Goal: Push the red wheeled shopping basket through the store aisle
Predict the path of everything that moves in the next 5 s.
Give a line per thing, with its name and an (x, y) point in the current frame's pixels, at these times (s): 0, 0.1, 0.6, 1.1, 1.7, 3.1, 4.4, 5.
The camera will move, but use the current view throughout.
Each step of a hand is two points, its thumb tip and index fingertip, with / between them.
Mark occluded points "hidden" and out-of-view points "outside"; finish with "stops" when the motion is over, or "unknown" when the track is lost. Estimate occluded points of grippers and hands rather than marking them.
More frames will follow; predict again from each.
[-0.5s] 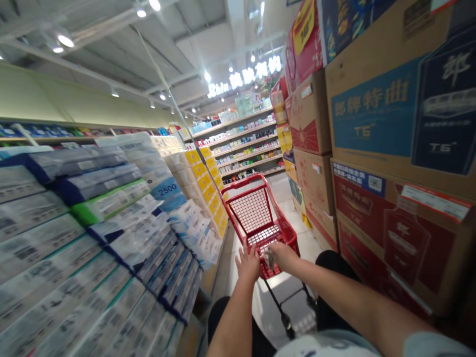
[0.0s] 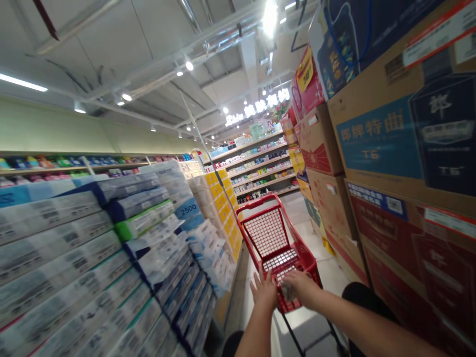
small crumpled whitish cloth: (287, 288) (287, 289) (299, 282) (290, 276) (295, 279) (296, 289) (297, 287) (292, 291)
left hand: (270, 284)/(271, 273) (271, 282)/(271, 272) (279, 278)/(277, 272) (283, 281)/(284, 282) (282, 281)/(283, 282) (282, 283)/(283, 281) (283, 287)/(284, 286) (276, 291)/(279, 289)

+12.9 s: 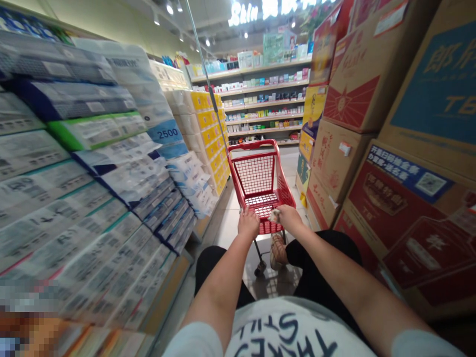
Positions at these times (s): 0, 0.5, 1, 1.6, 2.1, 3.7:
small crumpled whitish cloth: (274, 215) (269, 212) (270, 221) (272, 233) (270, 233) (273, 215)

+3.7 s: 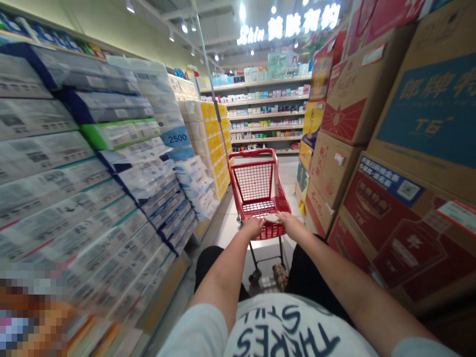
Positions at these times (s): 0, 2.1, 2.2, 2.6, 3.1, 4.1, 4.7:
small crumpled whitish cloth: (271, 218) hidden (254, 231) (253, 231) (256, 230) (252, 225) (254, 229)
left hand: (265, 221)/(264, 226) (248, 228)/(247, 230) stops

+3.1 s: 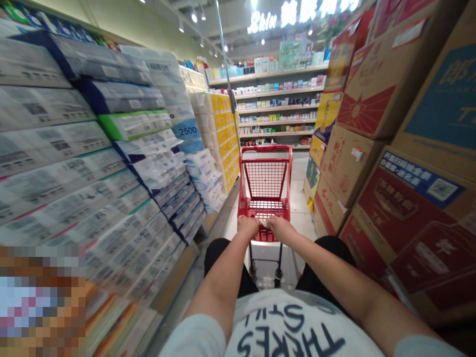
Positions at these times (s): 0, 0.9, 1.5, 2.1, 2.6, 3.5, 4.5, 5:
red wheeled shopping basket: (266, 191) (264, 191) (264, 192) (265, 192) (264, 191) (265, 192) (270, 192) (277, 192)

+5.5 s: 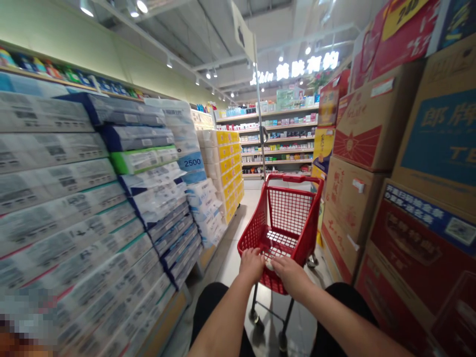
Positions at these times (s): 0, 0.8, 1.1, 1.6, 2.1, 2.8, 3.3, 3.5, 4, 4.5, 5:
red wheeled shopping basket: (283, 228) (276, 233) (273, 231) (269, 229) (272, 228) (275, 228) stops
small crumpled whitish cloth: (269, 263) (266, 270) (269, 268) (266, 262) (274, 262) (277, 263) (279, 264) (273, 266) (277, 269) (274, 287) (285, 289)
right hand: (275, 273)/(267, 267) (271, 283)/(264, 277) (272, 278)/(264, 272) (269, 276)/(261, 274) (275, 269)/(268, 269) unknown

